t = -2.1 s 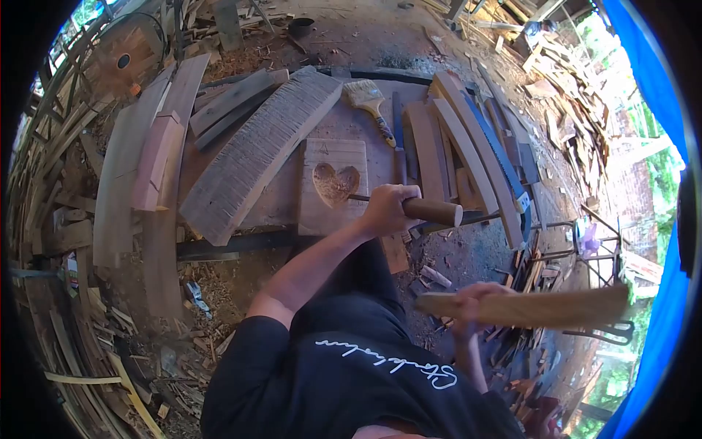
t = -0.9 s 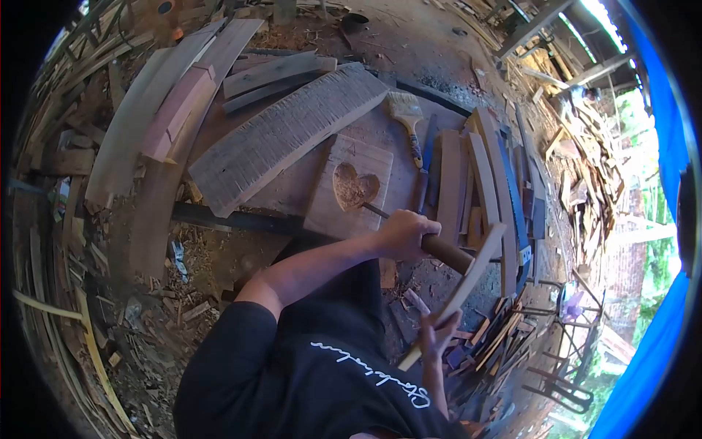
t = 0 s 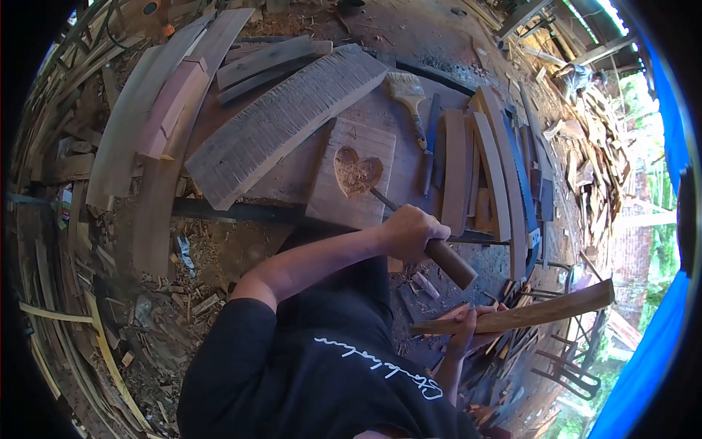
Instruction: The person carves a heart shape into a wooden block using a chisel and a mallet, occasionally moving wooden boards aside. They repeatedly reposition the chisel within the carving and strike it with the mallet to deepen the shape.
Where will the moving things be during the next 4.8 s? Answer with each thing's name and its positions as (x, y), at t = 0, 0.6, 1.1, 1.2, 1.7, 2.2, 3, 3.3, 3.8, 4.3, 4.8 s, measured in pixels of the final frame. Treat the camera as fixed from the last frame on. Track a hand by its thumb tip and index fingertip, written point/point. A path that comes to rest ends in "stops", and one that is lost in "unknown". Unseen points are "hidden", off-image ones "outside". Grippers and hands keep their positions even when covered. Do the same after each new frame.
chisel with round wooden handle: (427, 241) (424, 239) (423, 238) (423, 237) (425, 236) (425, 233) (423, 233) (420, 229) (415, 226) (352, 217) (355, 235)
long wooden slat mallet: (518, 317) (522, 311) (538, 332) (537, 330) (539, 321) (539, 312) (550, 326) (537, 314) (522, 336) (444, 284) (418, 273)
left hand: (432, 252)/(433, 243) (430, 249)/(427, 238) (428, 249)/(427, 237) (426, 249)/(426, 236) (429, 248)/(429, 235) (430, 245)/(428, 233) (428, 249)/(427, 233) (425, 246)/(423, 231) (421, 240)/(420, 226) (359, 225)/(355, 209) (359, 243)/(351, 230)
right hand: (471, 311)/(505, 304) (470, 310)/(503, 302) (480, 322)/(518, 308) (479, 320)/(516, 306) (476, 318)/(508, 306) (469, 316)/(510, 305) (483, 325)/(516, 317) (463, 324)/(495, 309) (453, 320)/(489, 307) (420, 304)/(442, 292) (403, 302)/(422, 282)

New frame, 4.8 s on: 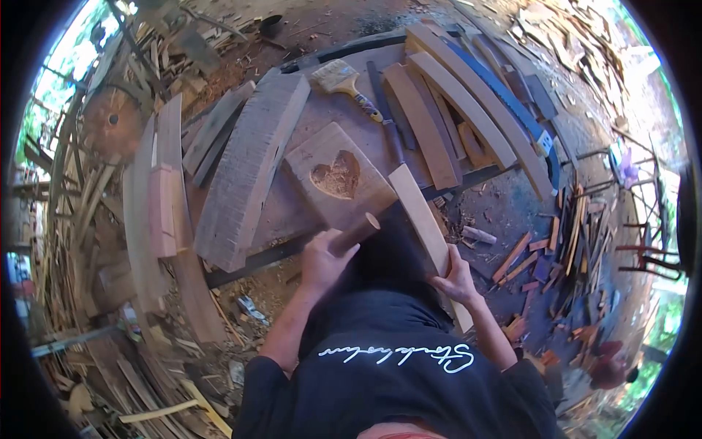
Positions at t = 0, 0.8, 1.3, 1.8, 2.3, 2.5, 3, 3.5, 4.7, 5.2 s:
chisel with round wooden handle: (347, 238) (424, 204) (419, 186) (416, 176) (409, 165) (410, 170) (413, 173) (406, 155) (402, 145) (407, 149)
long wooden slat mallet: (432, 241) (490, 216) (485, 209) (560, 198) (520, 216) (521, 210) (527, 209) (503, 202) (559, 206) (582, 194)
left hand: (353, 244)/(341, 236) (433, 214)/(430, 197) (431, 191)/(424, 177) (431, 179)/(421, 168) (423, 168)/(413, 158) (422, 174)/(414, 163) (427, 174)/(416, 164) (420, 160)/(409, 149) (419, 144)/(402, 137) (422, 146)/(406, 140)
right hand: (428, 277)/(441, 248) (466, 247)/(486, 232) (461, 240)/(483, 224) (500, 233)/(522, 216) (494, 244)/(515, 222) (482, 249)/(500, 225) (483, 252)/(505, 231) (486, 246)/(503, 220) (507, 240)/(537, 213) (512, 220)/(543, 190)

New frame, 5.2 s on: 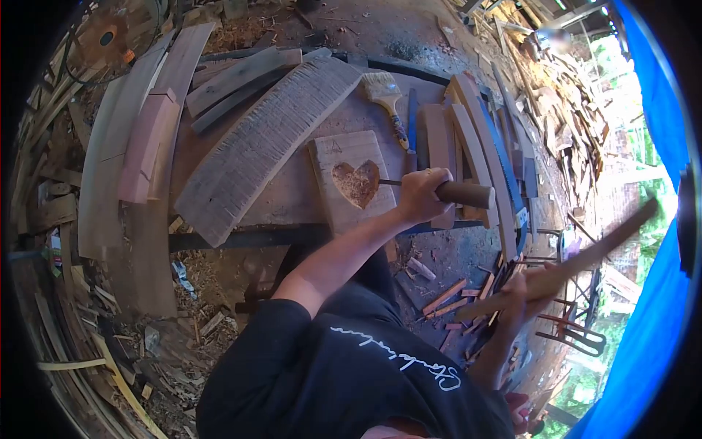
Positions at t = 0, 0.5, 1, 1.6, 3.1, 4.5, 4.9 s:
chisel with round wooden handle: (442, 191) (442, 185) (443, 185) (444, 185) (442, 203) (440, 196) (441, 175)
long wooden slat mallet: (562, 272) (496, 240) (513, 246) (500, 235) (539, 263) (528, 263) (569, 275)
left hand: (453, 193)/(446, 184) (453, 187)/(447, 179) (455, 186)/(448, 179) (455, 187)/(449, 180) (449, 207)/(448, 198) (449, 197)/(446, 189) (453, 177)/(447, 169)
right hand: (509, 275)/(536, 261) (485, 269)/(508, 255) (492, 262)/(509, 249) (488, 256)/(506, 240) (514, 264)/(534, 252) (485, 275)/(511, 258) (514, 267)/(542, 251)

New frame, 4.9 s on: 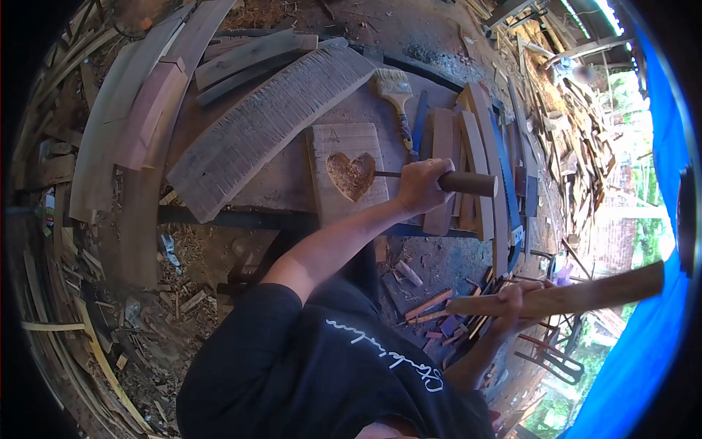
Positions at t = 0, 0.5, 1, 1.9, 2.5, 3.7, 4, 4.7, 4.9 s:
chisel with round wooden handle: (442, 180) (441, 175) (440, 207) (435, 190) (440, 185) (435, 176) (434, 179) (434, 209) (433, 205)
long wooden slat mallet: (559, 300) (504, 256) (499, 281) (536, 296) (537, 279) (487, 250) (501, 277) (509, 288) (508, 286)
left hand: (454, 184)/(449, 175) (453, 180)/(448, 172) (449, 211)/(448, 201) (446, 195)/(443, 186) (451, 190)/(446, 180) (450, 180)/(441, 170) (447, 183)/(439, 173) (444, 215)/(440, 204) (442, 210)/(439, 200)
right hand: (505, 284)/(535, 272) (486, 257)/(508, 247) (472, 286)/(490, 275) (503, 286)/(534, 275) (489, 287)/(522, 275) (466, 277)/(489, 260) (487, 276)/(512, 264) (470, 298)/(495, 283) (469, 297)/(495, 282)

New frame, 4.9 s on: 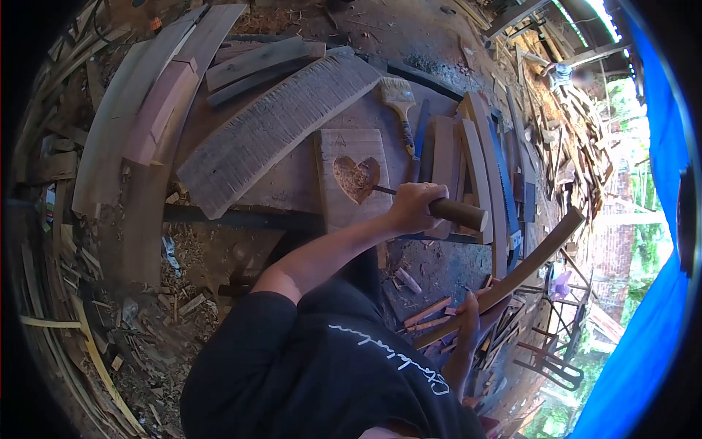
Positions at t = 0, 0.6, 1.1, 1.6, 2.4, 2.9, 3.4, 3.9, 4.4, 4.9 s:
chisel with round wooden handle: (435, 206) (438, 198) (437, 196) (436, 200) (437, 210) (438, 212) (420, 224) (436, 222) (436, 203) (437, 210)
long wooden slat mallet: (509, 283) (543, 310) (478, 266) (527, 296) (528, 316) (466, 277) (488, 286) (505, 295) (480, 269) (499, 291)
left hand: (444, 211)/(441, 201) (448, 204)/(444, 193) (445, 202)/(442, 191) (444, 206)/(441, 195) (444, 215)/(442, 205) (444, 215)/(443, 206) (426, 228)/(428, 222) (445, 229)/(444, 221) (444, 207)/(442, 198) (444, 219)/(443, 208)
right hand: (471, 295)/(496, 280) (489, 299)/(517, 288) (453, 288)/(477, 274) (475, 295)/(496, 285) (483, 298)/(503, 292) (452, 291)/(470, 286) (454, 291)/(474, 283) (474, 298)/(499, 287) (454, 291)/(480, 275) (461, 295)/(486, 286)

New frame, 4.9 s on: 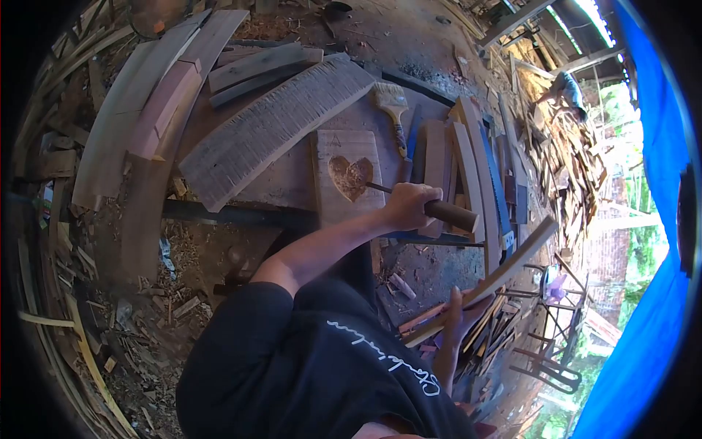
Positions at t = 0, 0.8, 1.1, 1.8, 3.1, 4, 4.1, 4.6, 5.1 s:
chisel with round wooden handle: (428, 206) (426, 204) (425, 206) (419, 218) (422, 212) (428, 217) (428, 217) (432, 210) (432, 204)
long wooden slat mallet: (491, 284) (540, 322) (502, 282) (493, 291) (459, 276) (485, 287) (487, 286) (513, 288) (505, 283)
left hand: (436, 214)/(434, 203) (435, 214)/(431, 202) (431, 213)/(430, 202) (427, 224)/(425, 215) (427, 222)/(427, 211) (436, 224)/(435, 214) (436, 222)/(435, 212) (440, 216)/(439, 205) (438, 209)/(438, 199)
right hand: (454, 289)/(478, 280) (482, 300)/(512, 292) (464, 293)/(486, 281) (452, 298)/(478, 286) (442, 299)/(466, 284) (444, 300)/(468, 291) (445, 299)/(470, 289) (471, 294)/(502, 284) (465, 291)/(494, 280)

